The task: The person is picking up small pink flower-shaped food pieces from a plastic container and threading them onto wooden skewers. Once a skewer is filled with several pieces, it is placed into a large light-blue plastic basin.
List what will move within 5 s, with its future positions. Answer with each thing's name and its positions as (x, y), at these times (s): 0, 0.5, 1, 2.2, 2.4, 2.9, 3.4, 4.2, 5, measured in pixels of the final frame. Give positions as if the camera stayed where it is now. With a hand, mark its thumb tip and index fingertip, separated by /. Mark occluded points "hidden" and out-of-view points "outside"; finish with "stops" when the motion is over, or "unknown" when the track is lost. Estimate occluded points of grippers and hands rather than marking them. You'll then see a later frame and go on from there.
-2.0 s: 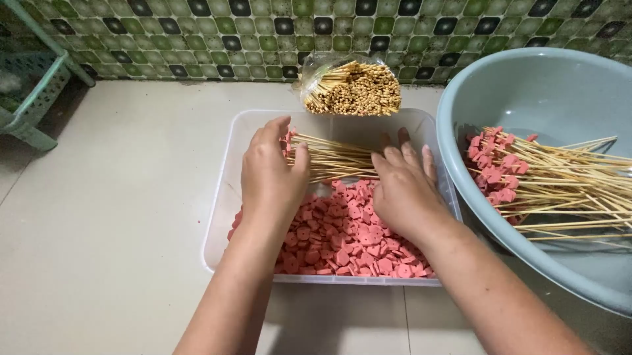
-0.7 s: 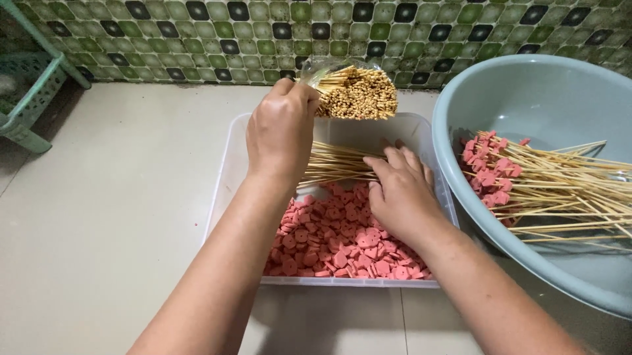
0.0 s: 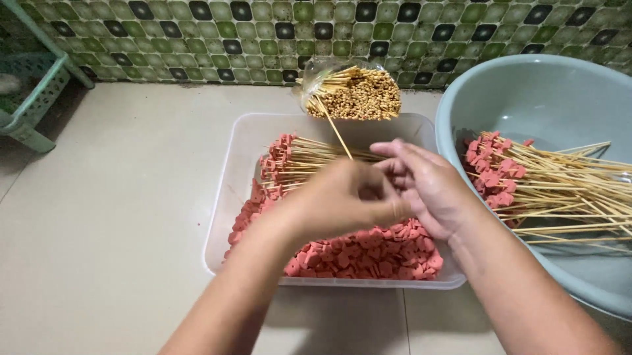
wooden skewer: (348, 153) (377, 155) (375, 153) (375, 156) (374, 156) (366, 156) (352, 179) (346, 183) (340, 183)
left hand: (414, 209)/(388, 220) (392, 246)/(383, 233) (379, 278)/(384, 242) (386, 232)/(378, 224) (385, 233)/(376, 220) (349, 207)/(367, 192) (323, 177)/(320, 168) (286, 157)/(283, 143) (291, 162)/(291, 149)
right hand: (399, 146)/(374, 148) (379, 168)/(366, 157) (378, 167)/(363, 156) (378, 168)/(363, 160) (377, 169)/(362, 161) (378, 173)/(361, 164) (370, 194)/(348, 178) (368, 201)/(343, 188) (365, 201)/(340, 186)

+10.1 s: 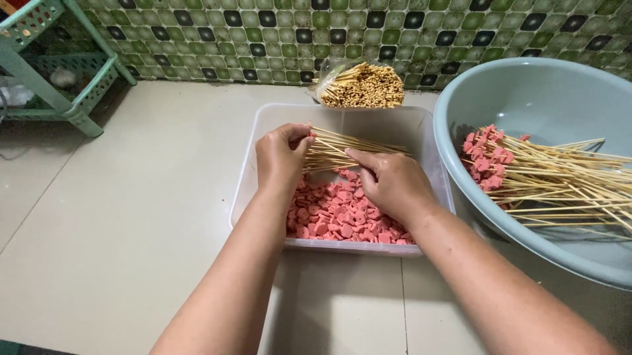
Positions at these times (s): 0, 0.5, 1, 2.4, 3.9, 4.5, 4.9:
bunch of skewers with pink tips: (335, 150) (335, 150) (335, 150) (335, 145) (345, 144) stops
wooden skewer: (350, 158) (353, 155) (354, 143) hidden hidden hidden hidden
left hand: (312, 142)/(309, 133) (317, 142)/(315, 135) (317, 136)/(309, 128) (310, 130)/(301, 110) (332, 153)/(315, 122) (331, 154)/(317, 122) (334, 164)/(319, 129)
right hand: (368, 175)/(351, 158) (370, 170)/(350, 156) (366, 157)/(364, 151) (362, 143)/(355, 140) (378, 162)/(378, 145) (382, 161)/(374, 150) (384, 169)/(377, 151)

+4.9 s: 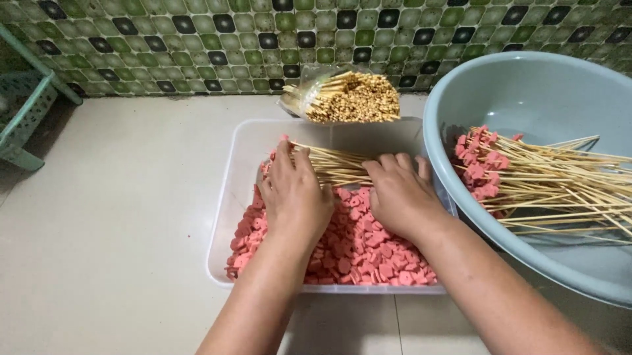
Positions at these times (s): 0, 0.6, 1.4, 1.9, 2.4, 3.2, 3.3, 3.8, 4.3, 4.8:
clear plastic container: (334, 206) (339, 215) stops
plastic bag of wooden skewers: (346, 97) (346, 97) (356, 104) (356, 103) (354, 93) (352, 103) (353, 106) (352, 122) stops
bunch of skewers with pink tips: (334, 167) (338, 170) (334, 184) stops
wooden skewer: hidden hidden hidden hidden hidden hidden hidden hidden (371, 165) (390, 192)
left hand: (325, 190)/(305, 153) (335, 177)/(306, 139) (357, 143)/(355, 75) (339, 104)/(353, 80) (341, 75)/(340, 54) (338, 103)/(325, 75) (340, 105)/(321, 87) (342, 128)/(324, 132) (373, 166)/(357, 171) (357, 238)/(352, 229)
right hand: (379, 191)/(369, 169) (377, 197)/(371, 180) (386, 188)/(382, 185) (386, 189)/(382, 184) (386, 187)/(380, 175) (383, 193)/(381, 181) (384, 197)/(383, 184) (379, 189)/(379, 179) (378, 137)/(363, 163) (397, 202)/(393, 208)

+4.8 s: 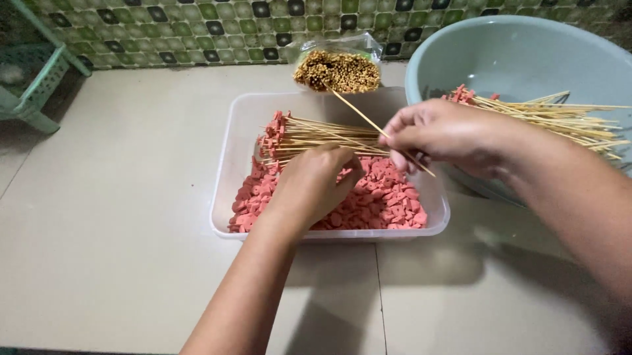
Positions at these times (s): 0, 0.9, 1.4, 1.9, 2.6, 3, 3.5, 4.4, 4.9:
wooden skewer: (383, 133) (387, 164) (380, 159) (372, 161) (371, 156) (373, 156) (377, 155) (377, 155) (343, 140)
left hand: (354, 178)/(349, 171) (356, 185)/(345, 180) (330, 168)/(332, 142) (314, 152)/(321, 136) (315, 140)/(317, 129) (318, 137)/(319, 127) (328, 140)/(324, 132) (350, 151)/(352, 143) (297, 116)/(295, 122)
right hand: (389, 141)/(386, 148) (454, 194)/(429, 177) (447, 193)/(421, 176) (443, 198)/(409, 174) (456, 196)/(407, 166) (456, 196)/(406, 166) (451, 194)/(408, 163) (436, 191)/(399, 159) (383, 172)/(374, 165)

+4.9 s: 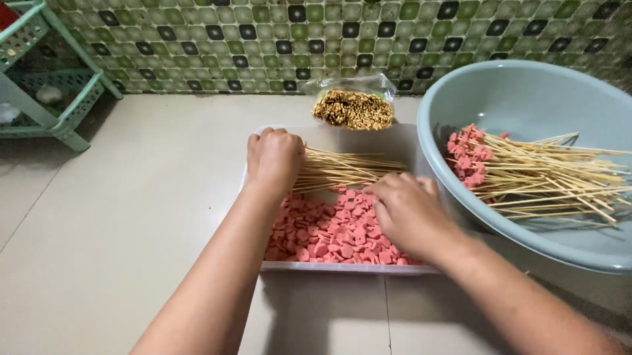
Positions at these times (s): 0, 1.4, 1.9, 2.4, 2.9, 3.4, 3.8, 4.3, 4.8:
wooden skewer: hidden (362, 159) (352, 163) (346, 177) (348, 177) (347, 175) (349, 178) (350, 180) (351, 185)
left hand: (296, 150)/(294, 156) (391, 205)/(391, 218) (344, 230)/(339, 210) (335, 229)/(337, 219) (336, 226)/(335, 216) (334, 222)/(335, 213) (330, 217)/(334, 211) (328, 216)/(333, 210) (324, 210)/(333, 208)
right hand: (378, 206)/(370, 198) (370, 171)/(363, 164) (390, 197)/(379, 193) (387, 206)/(372, 202) stops

